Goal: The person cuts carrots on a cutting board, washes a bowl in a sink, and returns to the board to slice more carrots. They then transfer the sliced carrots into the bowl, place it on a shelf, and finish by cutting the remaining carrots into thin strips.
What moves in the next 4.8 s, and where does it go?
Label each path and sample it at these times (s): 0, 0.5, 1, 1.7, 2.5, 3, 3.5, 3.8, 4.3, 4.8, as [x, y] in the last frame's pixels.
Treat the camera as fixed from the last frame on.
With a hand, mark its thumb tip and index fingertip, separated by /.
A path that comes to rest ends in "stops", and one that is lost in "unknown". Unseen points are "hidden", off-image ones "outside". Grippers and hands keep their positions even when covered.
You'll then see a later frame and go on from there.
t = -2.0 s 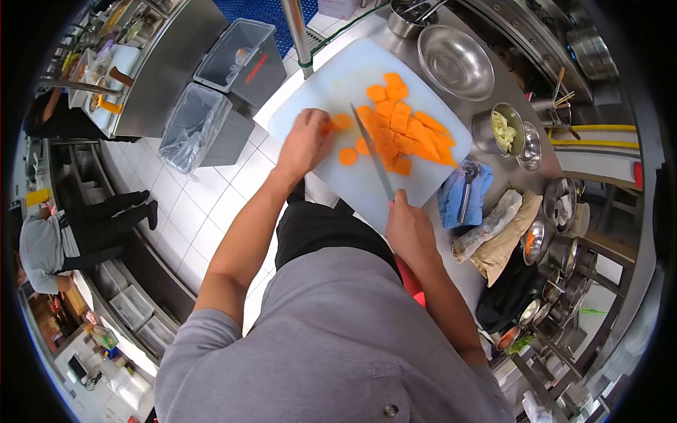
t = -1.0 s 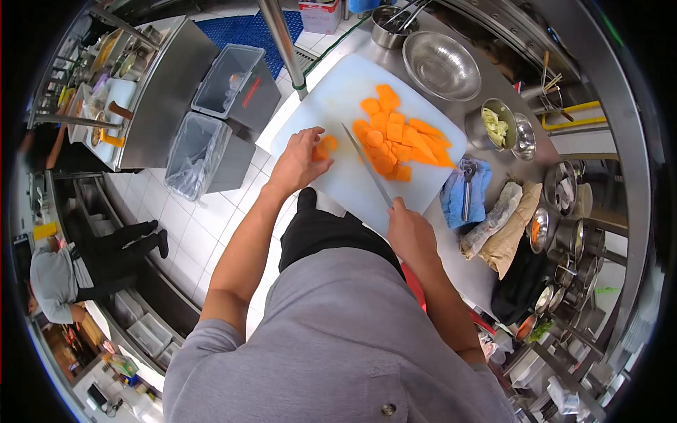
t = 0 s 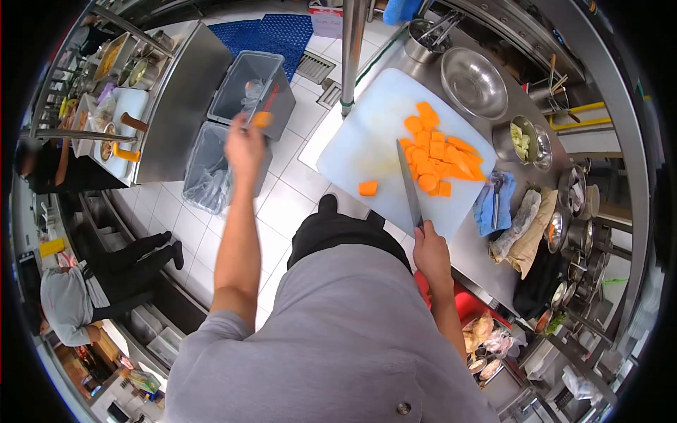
chef's knife with yellow handle: [416, 211] [424, 208] [422, 201] [429, 214] [418, 192] [424, 199] [429, 206] [417, 188] [418, 203] [429, 210]
round carrot end piece: [261, 119] [237, 163] hidden hidden hidden hidden hidden hidden hidden hidden
thick carrot chunk: [368, 188] [381, 171] [401, 157] [401, 156] [399, 156] hidden hidden hidden [389, 152] [392, 163]
left hand: [253, 123]/[245, 116] [380, 177]/[383, 162] [401, 156]/[407, 150] [400, 155]/[406, 150] [398, 154]/[402, 147] [398, 154]/[402, 149] [397, 153]/[400, 149] [396, 153]/[400, 147] [392, 159]/[395, 145] [393, 160]/[397, 153]
right hand: [417, 228]/[423, 225] [427, 220]/[431, 216] [427, 221]/[429, 208] [437, 238]/[438, 226] [423, 205]/[427, 198] [431, 219]/[433, 206] [437, 229]/[438, 216] [420, 202]/[426, 196] [424, 221]/[426, 207] [431, 227]/[435, 219]

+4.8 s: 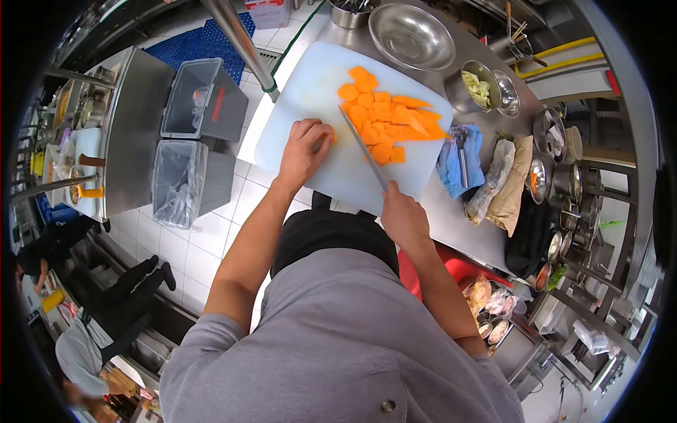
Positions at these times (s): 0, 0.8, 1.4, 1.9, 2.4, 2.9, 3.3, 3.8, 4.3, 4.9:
chef's knife with yellow handle: [382, 181] [369, 189] [369, 188] [375, 197] [375, 194] [368, 188] [378, 201] [370, 189] [376, 203] [379, 198]
right hand: [388, 199]/[391, 189] [377, 206]/[381, 198] [378, 208]/[379, 195] [389, 220]/[389, 209] [389, 217]/[390, 206] [380, 207]/[381, 197] [392, 225]/[393, 215] [383, 209]/[383, 199] [391, 226]/[392, 217] [381, 199]/[387, 205]

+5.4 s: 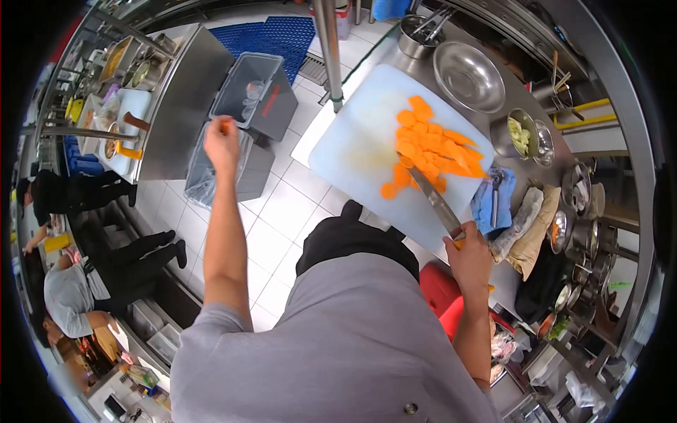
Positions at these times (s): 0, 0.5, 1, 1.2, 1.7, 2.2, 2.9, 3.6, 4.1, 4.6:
chef's knife with yellow handle: [445, 215] [446, 221] [476, 218] [480, 188] [481, 173] [482, 179] stops
small steel bowl: hidden hidden hidden hidden hidden [618, 352] [625, 347] [611, 383] [431, 248] [275, 235]
thick carrot chunk: [224, 127] [226, 155] hidden hidden hidden hidden hidden hidden hidden hidden
left hand: [233, 119]/[230, 117] [352, 170]/[363, 146] [425, 133]/[426, 113] [437, 118]/[435, 106] [428, 133]/[426, 129] [522, 185]/[510, 174] [558, 225]/[547, 214] [527, 212]/[514, 208] [411, 255]/[410, 217] [253, 251]/[255, 235]
right hand: [447, 237]/[463, 229] [450, 240]/[465, 230] [483, 247]/[495, 240] [489, 209]/[496, 203] [498, 209]/[501, 209] [619, 363]/[615, 367] unknown

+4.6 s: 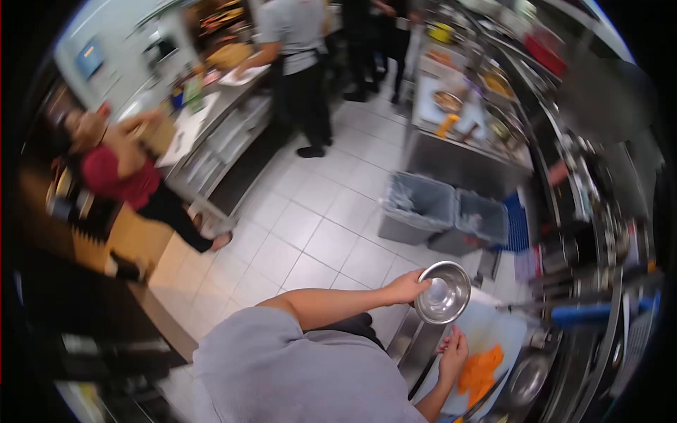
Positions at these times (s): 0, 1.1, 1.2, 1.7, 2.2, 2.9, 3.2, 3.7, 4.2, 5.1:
small steel bowl: [442, 293] [172, 362] [163, 372] [155, 391] [152, 392] [157, 391] [154, 388] outside outside outside
left hand: [430, 278]/[433, 274] [168, 374]/[169, 369] [161, 383]/[163, 380] [151, 398]/[152, 397] [146, 398]/[147, 395] [149, 395]/[150, 392] [147, 390]/[148, 387] outside outside outside
right hand: [454, 330]/[450, 326] [156, 361]/[164, 357] [150, 366]/[157, 361] [113, 353]/[120, 351] [106, 360]/[112, 359] [113, 372]/[121, 372] [113, 372]/[119, 370] outside outside unknown

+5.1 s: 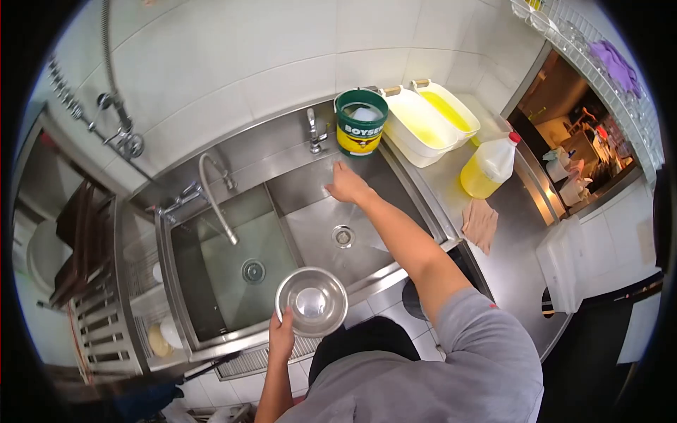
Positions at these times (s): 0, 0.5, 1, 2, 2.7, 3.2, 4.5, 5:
small steel bowl: [311, 301] [325, 208] [329, 180] [327, 187] [323, 199] [333, 200] [323, 204] [333, 191]
soapy dish sponge: [363, 114] [363, 114] [361, 115] hidden hidden hidden [322, 184] [362, 115]
left hand: [286, 307]/[288, 302] [307, 202]/[306, 202] [318, 168]/[317, 162] [325, 185]/[322, 177] [317, 190]/[320, 197] [315, 171]/[325, 172] [316, 204]/[314, 200] [320, 181]/[316, 177]
right hand: [327, 184]/[337, 161] [319, 141]/[320, 141] [351, 117]/[363, 116] [332, 192]/[330, 193] [338, 215]/[334, 208] [327, 170]/[327, 174] [342, 201]/[338, 194] [339, 134]/[337, 130]

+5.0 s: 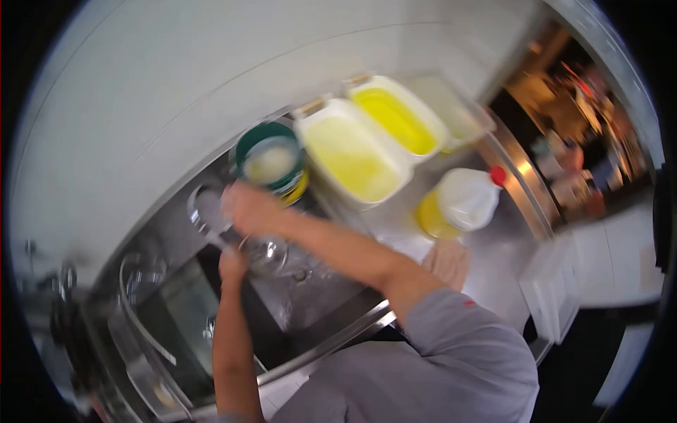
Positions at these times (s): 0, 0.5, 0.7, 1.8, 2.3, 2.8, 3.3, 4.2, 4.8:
small steel bowl: [262, 254] [244, 268] [249, 266] [258, 268] [248, 241] [254, 274] [260, 414] outside outside
left hand: [245, 247]/[241, 241] [234, 285]/[225, 263] [238, 268]/[230, 250] [240, 266]/[234, 260] [251, 249]/[251, 234] [262, 281]/[256, 263] [270, 418]/[252, 417] outside outside
right hand: [234, 218]/[231, 211] [256, 222]/[259, 221] [240, 248]/[244, 247] [222, 260]/[234, 262] [247, 193]/[247, 193] [232, 168]/[229, 174] [254, 230]/[257, 236] outside outside

